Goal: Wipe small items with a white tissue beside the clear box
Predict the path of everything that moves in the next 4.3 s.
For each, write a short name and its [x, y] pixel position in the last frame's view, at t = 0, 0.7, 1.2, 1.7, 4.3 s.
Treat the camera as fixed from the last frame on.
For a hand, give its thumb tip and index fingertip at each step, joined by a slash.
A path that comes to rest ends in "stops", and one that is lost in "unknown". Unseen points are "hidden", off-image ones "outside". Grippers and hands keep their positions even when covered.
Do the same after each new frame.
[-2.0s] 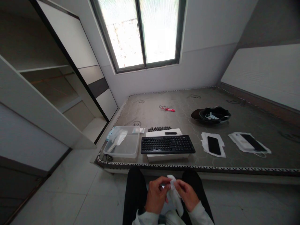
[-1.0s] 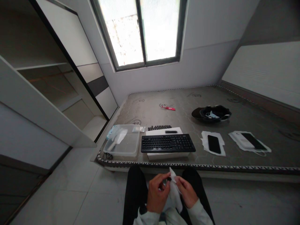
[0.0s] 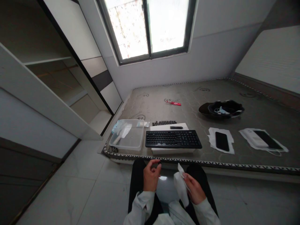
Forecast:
white tissue: [181, 185] [186, 185] [188, 184] hidden [189, 184]
left hand: [160, 164]/[159, 162] [149, 132]/[147, 133] [149, 131]/[147, 132] [149, 133]/[148, 132] [150, 138]/[148, 136]
right hand: [184, 175]/[179, 174] [189, 175]/[184, 175] [193, 175]/[188, 175] unknown

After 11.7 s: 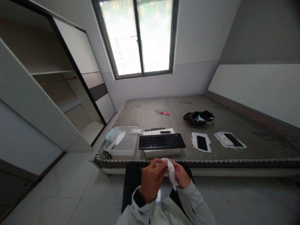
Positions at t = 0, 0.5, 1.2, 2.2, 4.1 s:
white tissue: [171, 171] [168, 176] [168, 173] [165, 175] hidden
left hand: [166, 168]/[169, 165] [166, 176]/[167, 168] [165, 171]/[166, 168] [159, 170]/[163, 165] [158, 164]/[155, 162]
right hand: [168, 166]/[163, 159] [167, 172]/[166, 168] [167, 167]/[164, 163] [164, 171]/[161, 166] unknown

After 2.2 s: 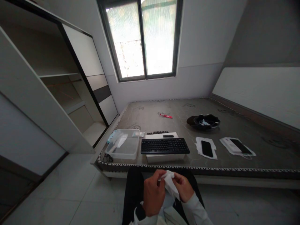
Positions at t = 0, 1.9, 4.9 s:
white tissue: [170, 185] hidden [177, 181]
left hand: [162, 179]/[167, 174] [162, 172]/[158, 169] [146, 141]/[145, 140]

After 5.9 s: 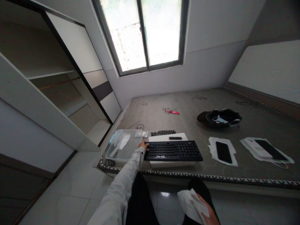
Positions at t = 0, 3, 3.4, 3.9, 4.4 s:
white tissue: [191, 205] hidden outside outside [176, 219]
left hand: [148, 143]/[147, 142] [172, 172]/[174, 171] [175, 206]/[181, 203] [171, 210]/[177, 207] [172, 200]/[173, 193]

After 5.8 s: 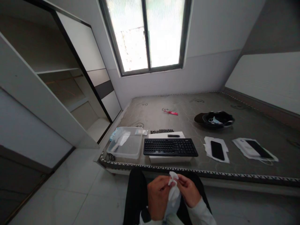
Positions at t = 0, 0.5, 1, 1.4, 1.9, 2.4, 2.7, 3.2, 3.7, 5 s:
white tissue: [173, 191] [173, 190] [174, 190] [173, 191] [173, 185] [173, 186] [172, 188] [173, 191] [174, 188] [170, 190]
left hand: [173, 183]/[176, 181] [173, 184]/[175, 183] [173, 184]/[176, 182] [170, 182]/[172, 184] [168, 182]/[168, 183] [169, 179]/[171, 177] [169, 181]/[173, 178] [169, 184]/[174, 177] [167, 182]/[167, 176] [168, 180]/[171, 177]
right hand: [174, 180]/[171, 177] [174, 179]/[171, 178] [174, 179]/[172, 180] [173, 180]/[168, 177] [175, 177]/[171, 174] [174, 178]/[170, 178] [174, 178]/[173, 181] [174, 177]/[171, 178] [179, 175]/[175, 175] [170, 175]/[168, 174]

